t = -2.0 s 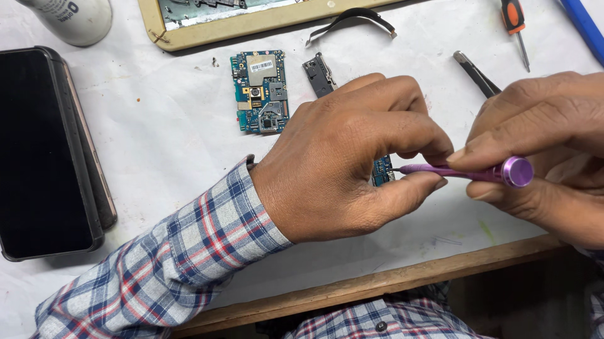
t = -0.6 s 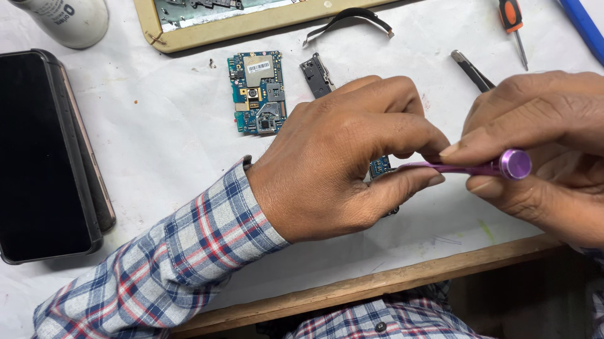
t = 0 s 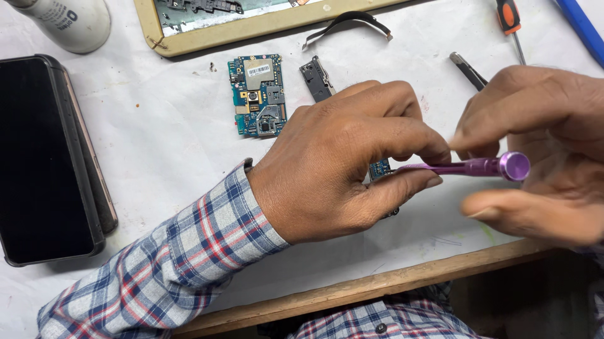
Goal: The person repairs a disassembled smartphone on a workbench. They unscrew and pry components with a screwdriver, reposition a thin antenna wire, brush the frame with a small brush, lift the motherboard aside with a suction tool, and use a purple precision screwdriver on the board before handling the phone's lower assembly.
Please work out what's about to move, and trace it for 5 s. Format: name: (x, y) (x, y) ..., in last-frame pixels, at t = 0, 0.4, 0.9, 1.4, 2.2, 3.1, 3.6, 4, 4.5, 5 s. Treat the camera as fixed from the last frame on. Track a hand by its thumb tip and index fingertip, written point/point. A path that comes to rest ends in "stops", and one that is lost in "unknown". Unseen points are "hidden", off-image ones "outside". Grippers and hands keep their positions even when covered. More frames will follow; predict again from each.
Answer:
purple precision screwdriver: (461, 169) (462, 171) (460, 166) (460, 168) (459, 173) (463, 152) (501, 88) (510, 90) stops
black phone loudspeaker module: (317, 80) (317, 80) (317, 80) (317, 80) (317, 80) (317, 80) (317, 80) (393, 98) (380, 103) (387, 91)
left hand: (434, 186)/(441, 158) (433, 184)/(439, 162) (432, 184)/(443, 156) (431, 183)/(439, 159) (431, 187)/(439, 164) (388, 131)/(414, 115) (358, 107)/(367, 96) (353, 89)/(385, 73) (342, 87)/(366, 81) (363, 101)/(355, 81)
right hand: (458, 196)/(461, 137) (461, 184)/(470, 150) (445, 187)/(448, 131) (454, 182)/(463, 153) (469, 191)/(467, 158) (435, 168)/(439, 140) (530, 91)/(514, 68) (499, 101)/(502, 72) (512, 96)/(500, 82) (533, 84)/(516, 72)

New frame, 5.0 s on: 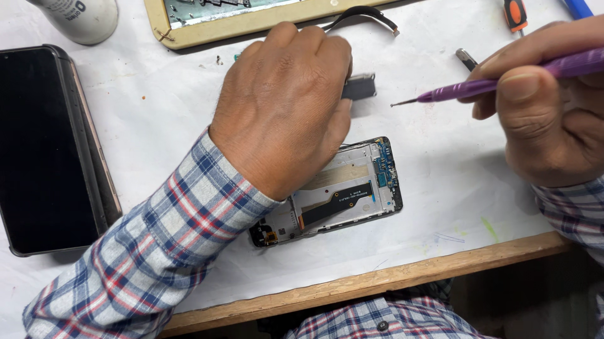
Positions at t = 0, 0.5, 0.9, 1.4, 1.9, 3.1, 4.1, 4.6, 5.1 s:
purple precision screwdriver: (491, 85) (469, 62) (459, 73) (367, 107) (337, 146) (355, 202) (369, 179) (376, 169) (343, 157)
black phone loudspeaker module: (358, 88) (367, 134) (369, 179) (318, 210) (306, 236) (359, 288) (358, 238) (357, 197) (339, 205)
tiny screw: (392, 105) (388, 93) (363, 76) (290, 86) (281, 114) (316, 166) hidden hidden hidden
left hand: (340, 98)/(331, 77) (366, 144)/(368, 108) (356, 165)/(355, 145) (309, 190)/(309, 173) (298, 207)/(296, 187) (334, 233)/(328, 213) (348, 215)/(347, 191) (340, 205)/(333, 184) (339, 209)/(338, 193)
right hand: (516, 82)/(501, 69) (491, 49)/(480, 59) (447, 74)/(452, 64) (369, 116)/(382, 104) (347, 161)/(353, 147) (384, 297)/(357, 246) (389, 244)/(397, 193) (408, 186)/(416, 180) (367, 219)/(369, 161)

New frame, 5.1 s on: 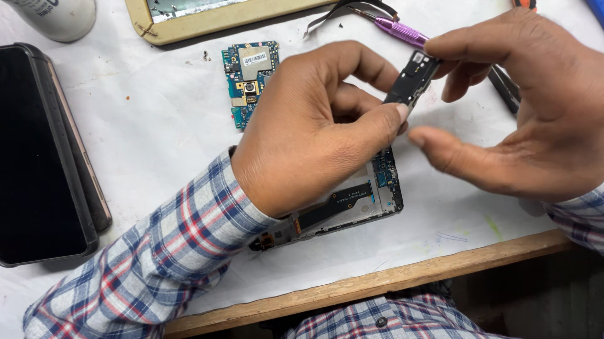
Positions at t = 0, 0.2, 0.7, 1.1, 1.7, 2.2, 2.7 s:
black phone loudspeaker module: (407, 90) (393, 99) (389, 145) (386, 149) (466, 64) (489, 107) (484, 107)
left hand: (395, 114)/(390, 96) (394, 110)/(380, 102) (351, 89)/(345, 55) (348, 101)/(348, 84) (411, 93)/(414, 78) (451, 129)/(441, 129) (438, 127)/(432, 126)
right hand: (422, 143)/(439, 40) (397, 160)/(409, 41) (406, 178)/(387, 89) (407, 182)/(382, 104) (536, 41)/(430, 89) (538, 68)/(451, 120) (537, 69)/(447, 129)

